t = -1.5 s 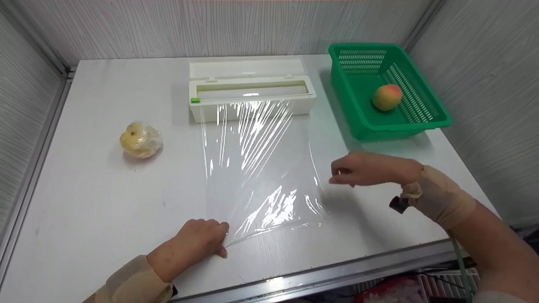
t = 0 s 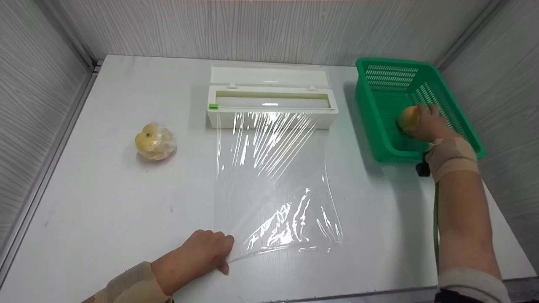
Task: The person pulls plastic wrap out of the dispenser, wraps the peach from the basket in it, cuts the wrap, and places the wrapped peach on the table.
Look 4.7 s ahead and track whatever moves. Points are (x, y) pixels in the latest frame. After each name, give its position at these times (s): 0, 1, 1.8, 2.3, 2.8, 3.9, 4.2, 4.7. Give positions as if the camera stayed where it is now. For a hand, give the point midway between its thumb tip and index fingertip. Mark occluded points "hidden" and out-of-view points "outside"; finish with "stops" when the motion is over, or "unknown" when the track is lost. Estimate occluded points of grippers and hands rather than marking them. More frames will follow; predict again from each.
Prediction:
yellow-red peach: (412, 120) (405, 129) (414, 120) (413, 113) (350, 136) (271, 214) (276, 215) (276, 220)
right hand: (409, 112) (396, 118) (407, 112) (405, 104) (347, 129) (272, 204) (277, 205) (277, 212)

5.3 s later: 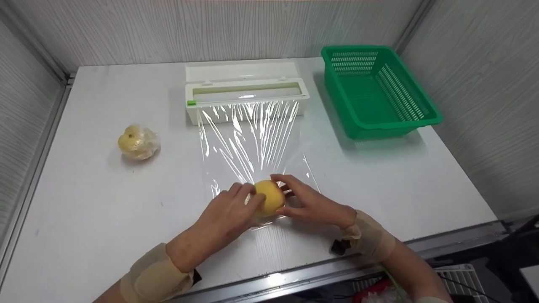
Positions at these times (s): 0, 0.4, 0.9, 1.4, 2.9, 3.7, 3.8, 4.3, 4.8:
yellow-red peach: (267, 197) (270, 197) (270, 195) (270, 192) (268, 187) (264, 179) (263, 178) (261, 173) (259, 171)
clear plastic wrap sheet: (255, 162) (256, 160) (257, 159) (256, 157) (254, 153) (253, 147) (253, 146) stops
left hand: (254, 209) (264, 197) (271, 203) (273, 205) (268, 187) (263, 169) (263, 166) (259, 157) (257, 153)
right hand: (271, 191) (295, 216) (299, 207) (298, 198) (305, 182) (298, 175) (290, 181) (267, 179) (263, 169)

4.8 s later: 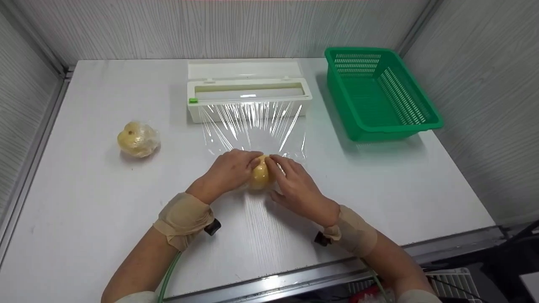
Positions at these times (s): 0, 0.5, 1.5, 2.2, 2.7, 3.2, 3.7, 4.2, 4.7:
yellow-red peach: (260, 172) (260, 166) (263, 158) (261, 153) (257, 147) (256, 142) (260, 138) (259, 133) (260, 129)
clear plastic wrap sheet: (255, 142) (257, 137) (256, 133) (256, 129) (253, 125) (253, 123) (255, 121) stops
left hand: (259, 153) (255, 142) (259, 155) (256, 149) (254, 145) (253, 135) (257, 133) (255, 129) (252, 126)
right hand: (265, 170) (260, 163) (261, 155) (258, 142) (258, 144) (254, 140) (258, 133) (256, 129) (257, 124)

